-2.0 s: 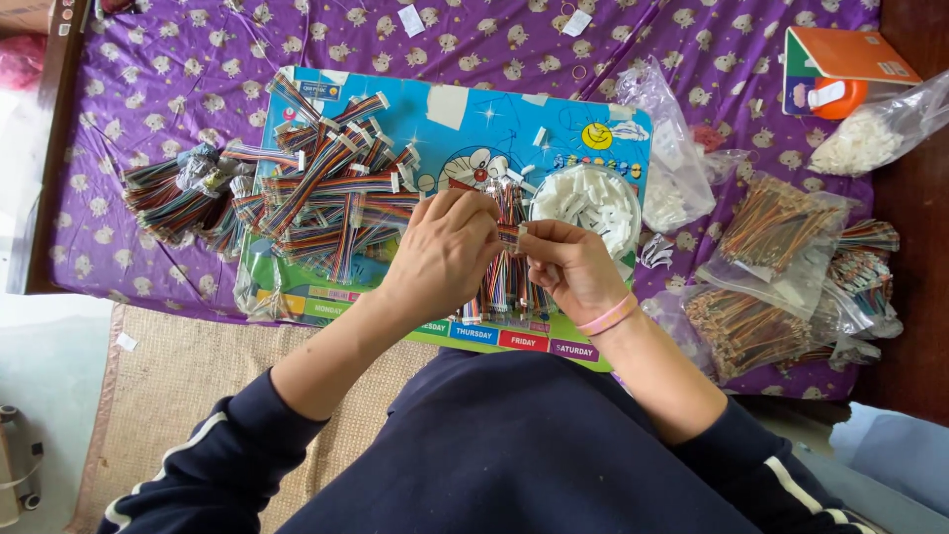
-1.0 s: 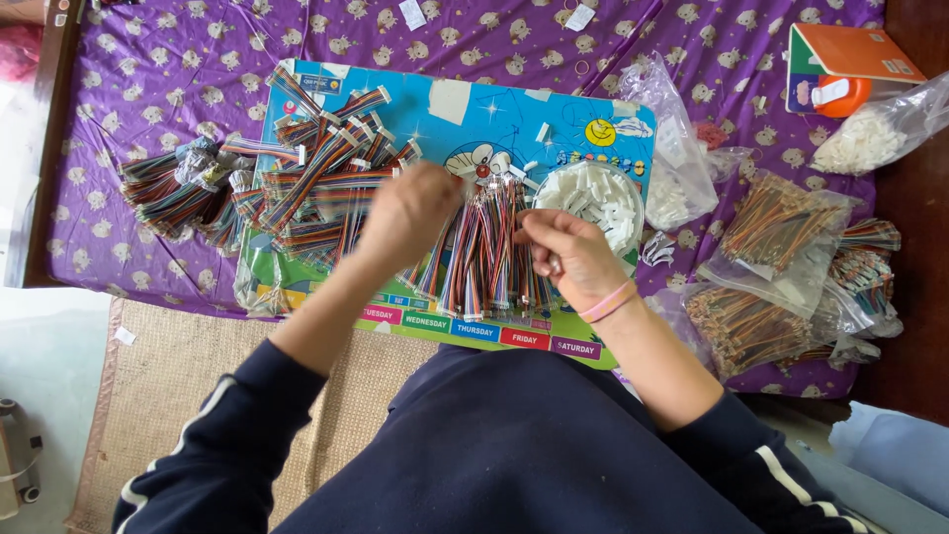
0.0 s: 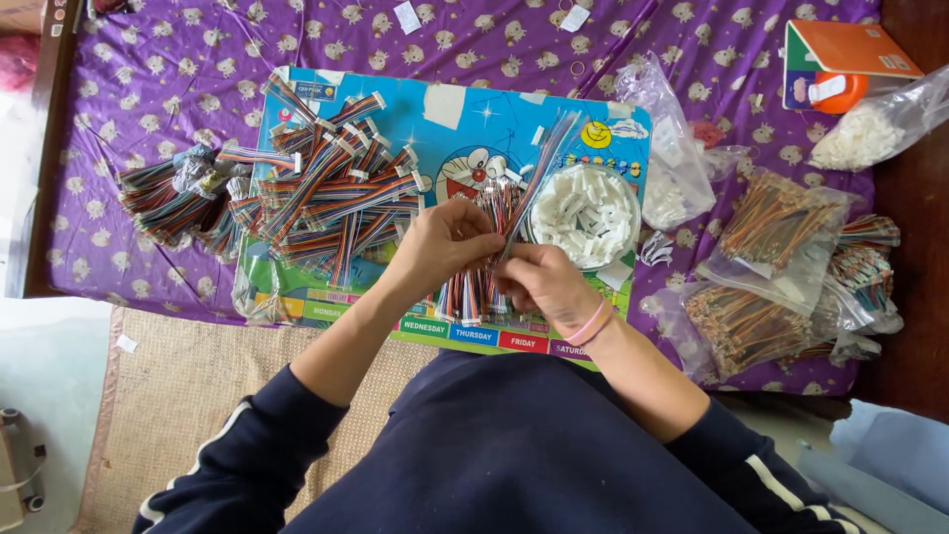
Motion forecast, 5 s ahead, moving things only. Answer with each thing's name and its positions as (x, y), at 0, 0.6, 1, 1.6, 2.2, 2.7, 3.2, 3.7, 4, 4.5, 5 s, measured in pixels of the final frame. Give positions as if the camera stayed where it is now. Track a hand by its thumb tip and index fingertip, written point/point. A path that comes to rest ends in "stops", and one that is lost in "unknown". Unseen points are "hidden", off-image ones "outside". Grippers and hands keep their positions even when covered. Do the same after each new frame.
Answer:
multicolored ribbon cable: (535, 190) (489, 183) (492, 193) (485, 226) (487, 291) (483, 288) (480, 284) (482, 296) (479, 301) (475, 293) (469, 284)
left hand: (502, 241)/(490, 231) (515, 225)/(518, 241) (514, 215)/(512, 237) (473, 153)/(487, 158) (527, 240)/(533, 241) (527, 237)/(524, 242) (527, 240)/(524, 243) (530, 244)/(526, 251) (525, 246)/(521, 254) (525, 241)/(530, 246) (527, 235)/(529, 240)
right hand: (495, 265)/(486, 272) (512, 265)/(506, 271) (509, 271)/(509, 280) (514, 305)/(506, 310) (516, 203)/(512, 212) (525, 207)/(515, 217) (520, 206)/(512, 218) (524, 209)/(514, 219) (507, 209)/(502, 222) (508, 200)/(502, 207) (527, 202)/(521, 212)

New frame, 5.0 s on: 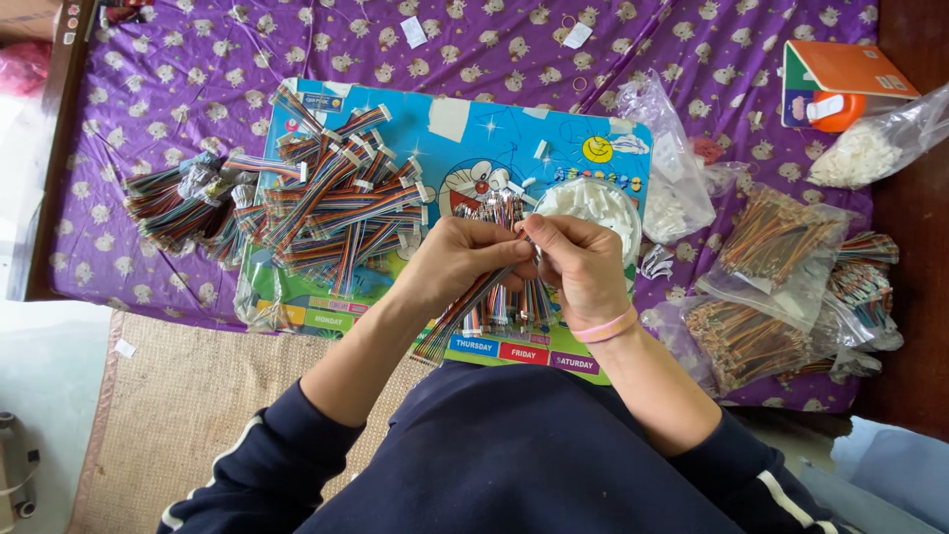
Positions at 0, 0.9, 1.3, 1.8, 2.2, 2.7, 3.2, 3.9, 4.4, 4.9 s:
left hand: (530, 249)/(532, 253) (518, 256)/(521, 255) (525, 271)/(532, 270) (530, 276)/(536, 279) (529, 281)/(532, 283) (530, 280)/(533, 282) (526, 280)/(531, 284) (528, 286)/(529, 289) stops
right hand: (529, 216)/(524, 226) (541, 250)/(531, 228) (535, 265)/(527, 241) (543, 266)/(535, 253) (558, 267)/(546, 252) (558, 264)/(546, 247) (552, 269)/(542, 252) (550, 275)/(542, 265) (541, 276)/(530, 266) (537, 267)/(521, 251)

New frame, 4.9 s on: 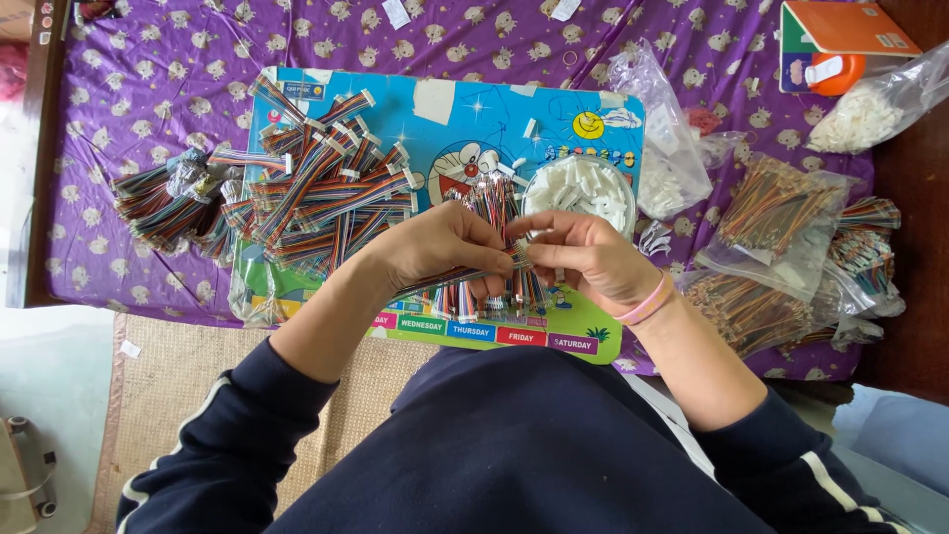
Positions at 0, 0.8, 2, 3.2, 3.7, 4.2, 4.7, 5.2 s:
small white connector housing: (522, 251) (522, 229) (525, 254) (527, 261) (525, 262) (525, 261) (521, 264) (518, 258)
left hand: (511, 270)/(512, 274) (512, 235)/(518, 250) (509, 270)/(513, 277) (511, 276)/(515, 280) (509, 280)/(510, 284) (507, 275)/(511, 284) (512, 272)/(515, 292) (500, 261)/(506, 278)
right hand: (526, 248)/(509, 233) (534, 230)/(523, 224) (535, 257)/(524, 236) (537, 267)/(527, 257) (531, 268)/(524, 260) (531, 267)/(526, 257) (524, 270)/(521, 258) (521, 264)/(518, 253)

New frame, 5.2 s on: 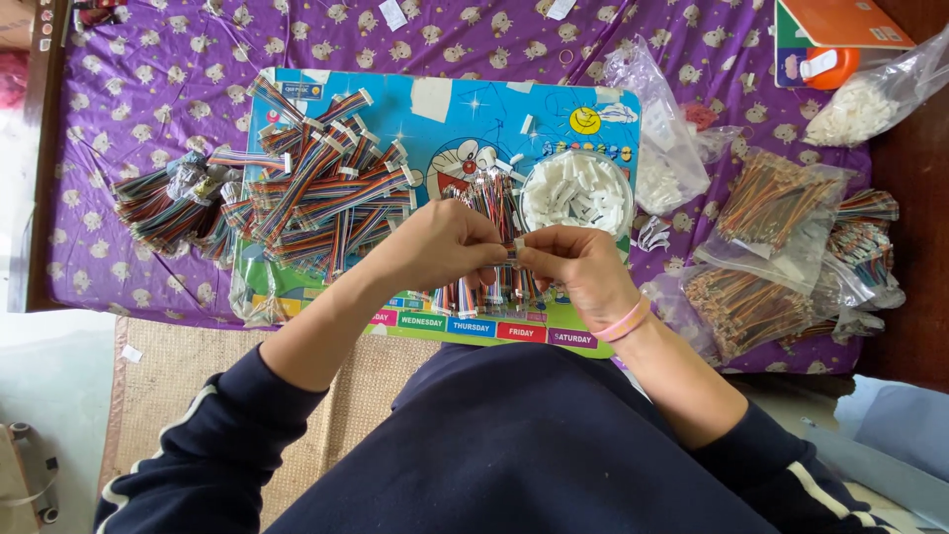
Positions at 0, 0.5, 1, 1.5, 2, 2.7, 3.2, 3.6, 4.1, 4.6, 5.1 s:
multicolored ribbon cable: (437, 258) (431, 251) (431, 246) (433, 248) (431, 246) (340, 183) stops
multicolored ribbon cable: hidden hidden hidden hidden hidden (432, 245) (479, 219) (513, 183) (494, 203) (481, 259) (473, 265)
small white connector housing: (517, 249) (515, 246) (515, 249) (519, 239) (513, 241) (407, 160) stops
left hand: (499, 251)/(505, 269) (501, 241)/(505, 257) (500, 245)/(508, 256) (501, 239)/(502, 256) (492, 244)/(488, 255) (435, 243)/(426, 245) (482, 212)/(481, 220) (515, 237)/(506, 227) (502, 230)/(508, 237) (507, 193)/(520, 198) (524, 209)/(527, 223)
right hand: (520, 255)/(517, 245) (516, 253)/(514, 244) (507, 256)/(507, 251) (518, 248)/(518, 239) (517, 245)/(516, 237) (514, 244)/(506, 250) (486, 268)/(478, 258) (506, 254)/(492, 257) (504, 274)/(504, 290) (540, 211)/(520, 213) (513, 180)/(510, 195)

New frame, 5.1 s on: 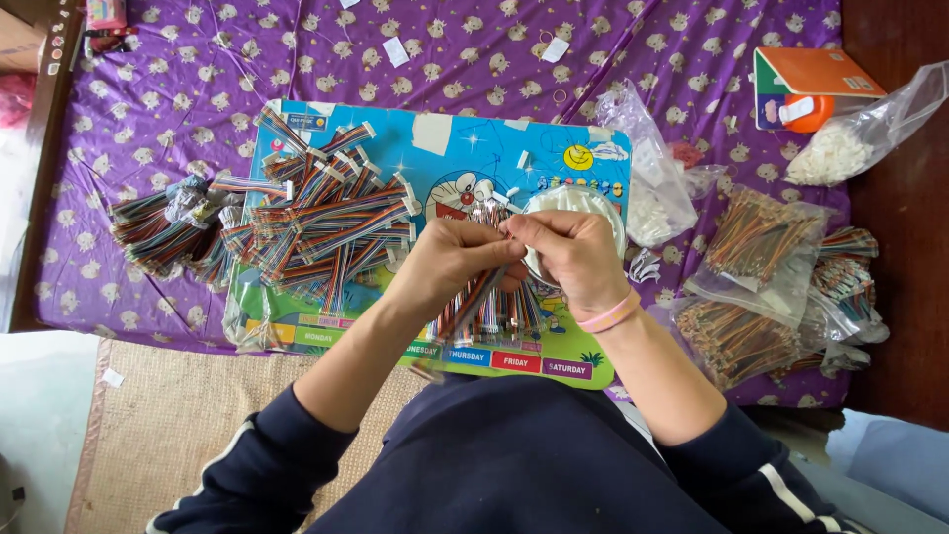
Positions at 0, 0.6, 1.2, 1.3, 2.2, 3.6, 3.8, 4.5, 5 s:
multicolored ribbon cable: (472, 300) (454, 294) (451, 307) (448, 311) (442, 297) (444, 297) (440, 291) stops
small white connector housing: hidden (532, 258) (510, 267) (514, 273) (518, 282) (517, 285) (520, 280) stops
left hand: (522, 246)/(524, 260) (502, 255)/(509, 259) (515, 293)/(523, 295) (513, 297)/(518, 304) (503, 293)/(504, 297) (504, 284)/(513, 297) (503, 282)/(508, 295) (505, 274)/(500, 288) (500, 265)/(499, 277)
right hand: (512, 219)/(508, 233) (533, 260)/(519, 221) (521, 275)/(508, 264) (522, 278)/(509, 270) (531, 284)/(519, 273) (512, 287)/(512, 281) (519, 284)/(517, 279) stops

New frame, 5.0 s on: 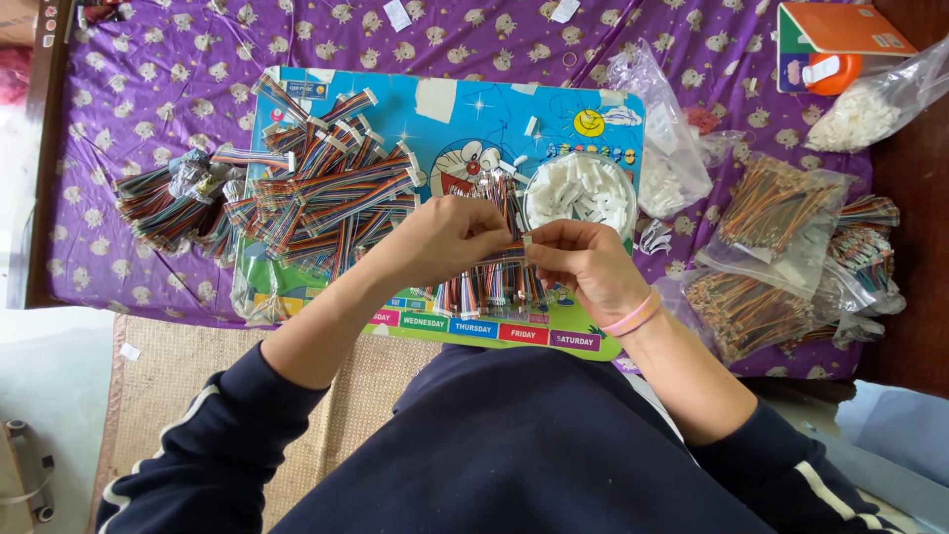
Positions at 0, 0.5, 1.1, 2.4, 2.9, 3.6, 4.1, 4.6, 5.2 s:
multicolored ribbon cable: (445, 257) (445, 250) (440, 224) (356, 206) stops
multicolored ribbon cable: hidden hidden hidden (438, 214) (550, 194) (519, 159) (502, 159) (485, 199) (502, 273)
small white connector housing: (528, 243) (530, 243) (534, 231) (373, 140) stops
left hand: (506, 233)/(506, 246) (508, 231)/(503, 247) (515, 242)/(505, 244) (444, 227)/(439, 232) (556, 205)/(554, 213) (518, 194)/(541, 206) (532, 212)/(537, 232) (459, 133)/(473, 129) (538, 226)/(540, 231)
right hand: (529, 251)/(527, 242) (529, 253)/(526, 244) (536, 235)/(533, 229) (561, 209)/(568, 204) (563, 179)/(558, 187) (530, 227)/(526, 233) (519, 237)/(527, 252) (513, 267)/(515, 278) (529, 180)/(539, 223)

